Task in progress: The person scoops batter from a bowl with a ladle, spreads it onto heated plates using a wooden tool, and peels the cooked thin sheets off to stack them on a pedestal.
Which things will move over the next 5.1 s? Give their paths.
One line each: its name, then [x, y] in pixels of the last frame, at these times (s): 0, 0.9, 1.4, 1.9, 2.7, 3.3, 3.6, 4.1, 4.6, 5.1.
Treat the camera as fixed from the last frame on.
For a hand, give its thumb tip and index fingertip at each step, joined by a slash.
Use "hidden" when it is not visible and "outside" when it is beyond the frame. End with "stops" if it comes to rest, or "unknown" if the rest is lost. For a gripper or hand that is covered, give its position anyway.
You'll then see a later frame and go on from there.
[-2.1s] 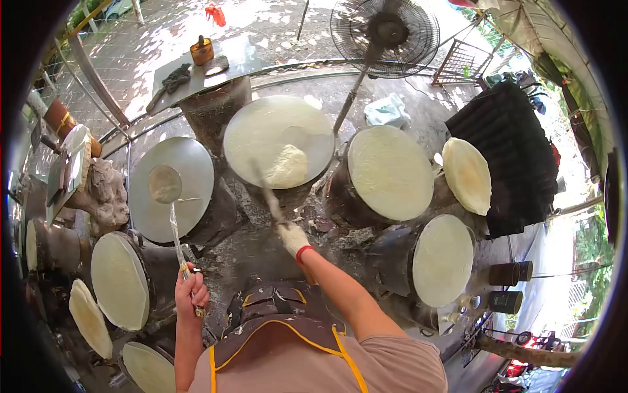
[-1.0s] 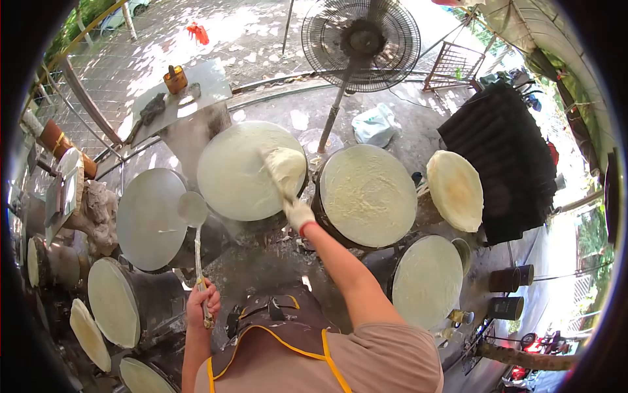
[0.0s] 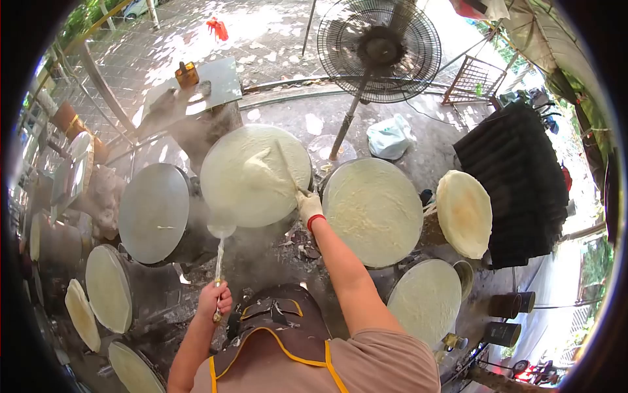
metal ladle: [221, 251] [209, 223] [144, 301] [93, 261] [142, 191] [120, 200] [115, 203] [108, 216] [103, 235] [84, 250]
long wooden spreader: [295, 184] [260, 228] [196, 249] [169, 279] [179, 214] [165, 209] [160, 208] [135, 207] [144, 196] [137, 220]
left hand: [225, 285]/[224, 283] [214, 262]/[214, 259] [162, 327]/[162, 323] [103, 286]/[104, 282] [142, 232]/[141, 224] [119, 234]/[116, 218] [113, 240]/[110, 223] [106, 256]/[104, 240] [108, 278]/[102, 265] [104, 275]/[103, 271]
right hand: [295, 196]/[294, 196] [270, 236]/[270, 230] [209, 253]/[208, 248] [185, 275]/[183, 270] [178, 231]/[185, 222] [160, 221]/[166, 216] [153, 217]/[160, 212] [139, 214]/[144, 211] [146, 204]/[151, 202] [142, 211]/[146, 213]

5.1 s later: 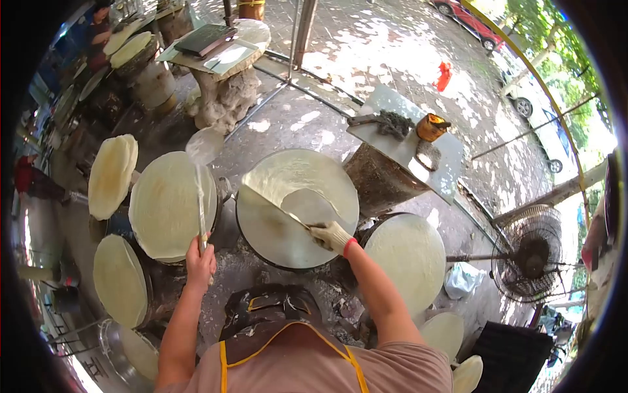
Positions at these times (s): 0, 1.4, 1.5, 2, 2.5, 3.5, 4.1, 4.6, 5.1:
metal ladle: [200, 187] [177, 289] [172, 288] [135, 287] [126, 291] [223, 325] [218, 305] [213, 298] [235, 299]
long wooden spreader: [294, 219] [327, 230] [309, 250] [241, 273] [255, 283] [311, 283] [334, 266] [313, 279] [326, 254]
left hand: [211, 247]/[210, 235] [203, 331]/[200, 320] [196, 329]/[194, 318] [144, 327]/[147, 319] [134, 332]/[137, 325] [229, 368]/[231, 357] [220, 353]/[224, 341] [210, 341]/[214, 331] [234, 340]/[237, 330]
right hand: [313, 225]/[310, 223] [334, 239]/[331, 241] [329, 257]/[326, 258] [238, 281]/[241, 274] [243, 290]/[246, 286] [321, 302]/[322, 295] [332, 274]/[336, 263] [318, 296]/[321, 287] [333, 266]/[333, 259]

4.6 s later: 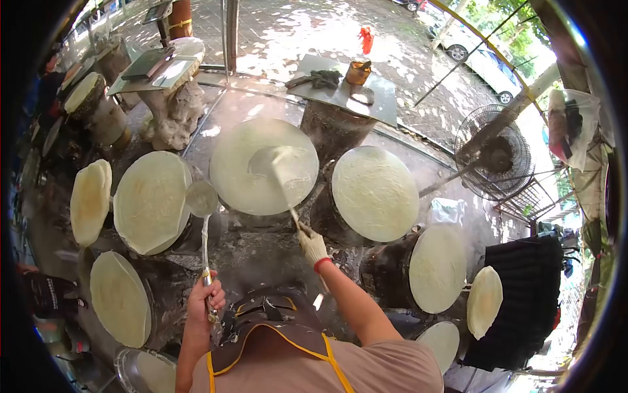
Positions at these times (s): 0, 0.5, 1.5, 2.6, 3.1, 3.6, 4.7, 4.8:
metal ladle: [205, 234] [225, 230] [242, 200] [112, 373] [109, 370] [99, 327] [108, 359] [105, 357]
long wooden spreader: [294, 214] [298, 188] [281, 210] [113, 267] [92, 245] [177, 158] [35, 166] [39, 191]
thin cooked round sheet: [120, 299] [120, 299] [120, 299] [120, 302] [101, 280] [155, 202] [64, 177] [50, 192]
thin cooked round sheet: [152, 202] [152, 202] [152, 202] [152, 202] [152, 202] [152, 202] [60, 185] [47, 197]
left hand: [211, 284]/[213, 273] [234, 275]/[235, 265] [257, 234]/[256, 232] [129, 383]/[128, 380] [123, 382]/[123, 378] [112, 344]/[113, 339] [119, 366]/[119, 362] [116, 364]/[117, 361]
right hand: [303, 227]/[304, 222] [307, 195]/[306, 191] [293, 224]/[288, 219] [117, 278]/[124, 272] [92, 260]/[96, 257] [175, 174]/[184, 170] [39, 173]/[40, 168] [41, 187]/[43, 182]

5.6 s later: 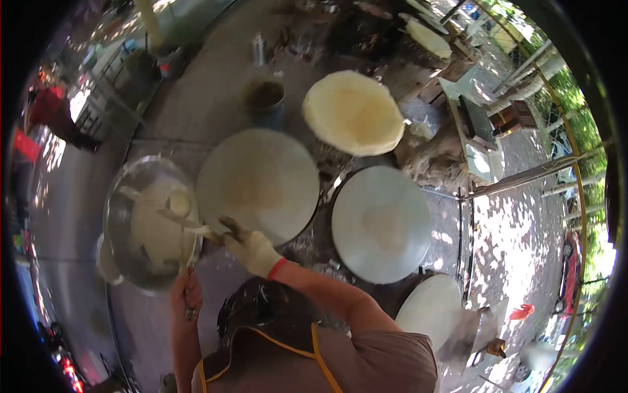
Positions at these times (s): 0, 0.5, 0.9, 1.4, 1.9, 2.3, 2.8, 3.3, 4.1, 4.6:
metal ladle: [182, 236] [205, 321] [225, 315] [223, 311] [209, 319] [198, 321] [197, 323] [163, 300] [145, 259] [139, 235]
long wooden spreader: [211, 234] [199, 357] [227, 349] [230, 344] [218, 349] [210, 349] [209, 353] [174, 331] [159, 253] [160, 232]
left hand: [182, 274]/[192, 271] [213, 354]/[216, 353] [231, 345]/[233, 344] [229, 339]/[232, 338] [218, 344]/[221, 343] [208, 343]/[212, 343] [210, 346]/[213, 345] [184, 326]/[188, 326] [152, 280]/[154, 283] [143, 250]/[144, 252]
right hand: [229, 249]/[227, 224] [228, 347]/[226, 342] [331, 263]/[330, 267] [333, 259]/[333, 262] [273, 250]/[277, 254] [276, 238]/[280, 241] [254, 270]/[259, 272] [187, 333]/[180, 319] [163, 256]/[168, 253] [168, 235]/[171, 236]

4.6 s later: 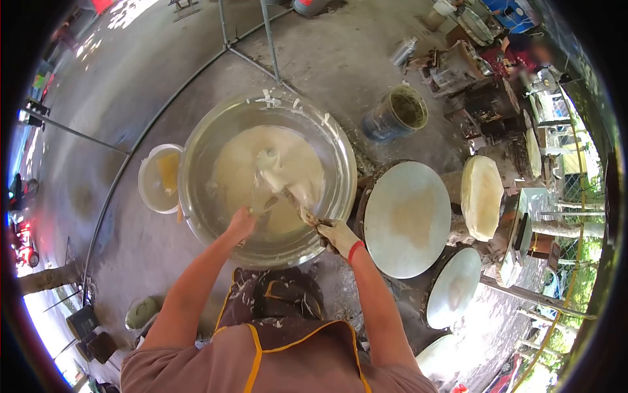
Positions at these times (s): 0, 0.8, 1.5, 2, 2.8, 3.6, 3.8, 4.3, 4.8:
metal ladle: [255, 192] [250, 72] [452, 339] [486, 332] [481, 284] [481, 270] [480, 272] [484, 257] [473, 264]
long wooden spreader: [304, 213] [365, 182] [417, 343] [448, 346] [457, 316] [456, 318] [467, 305] [469, 313] [462, 302]
left hand: [254, 214]/[251, 215] [242, 224]/[234, 216] [438, 346]/[435, 348] [465, 341]/[466, 338] [467, 280]/[471, 277] [465, 253]/[475, 258] [463, 256]/[474, 261] [457, 273]/[460, 268] [450, 290]/[449, 286]
right hand: [320, 226]/[316, 225] [368, 236]/[352, 231] [409, 359]/[416, 348] [444, 349]/[445, 344] [450, 322]/[450, 318] [455, 316]/[454, 313] [464, 312]/[461, 308] [466, 317]/[463, 314] [461, 311]/[459, 307]

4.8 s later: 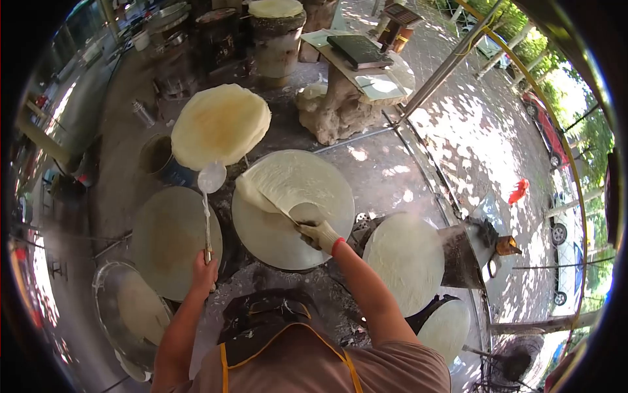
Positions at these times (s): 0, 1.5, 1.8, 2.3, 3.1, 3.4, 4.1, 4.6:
metal ladle: [206, 208] [258, 269] [197, 252] [124, 272] [166, 301] [212, 317] [221, 305] [247, 306]
long wooden spreader: [291, 219] [322, 260] [249, 273] [248, 268] [297, 284] [321, 283] [322, 272] [330, 264]
left hand: [215, 258]/[213, 254] [241, 319]/[236, 305] [192, 317]/[192, 305] [137, 320]/[138, 313] [177, 346]/[179, 334] [219, 363]/[222, 351] [226, 352]/[228, 341] [239, 342]/[242, 337]
right hand: [304, 226]/[301, 223] [333, 270]/[329, 266] [253, 286]/[253, 279] [238, 274]/[243, 271] [292, 300]/[295, 296] [320, 298]/[321, 294] [324, 280]/[327, 269] [327, 270]/[327, 263]

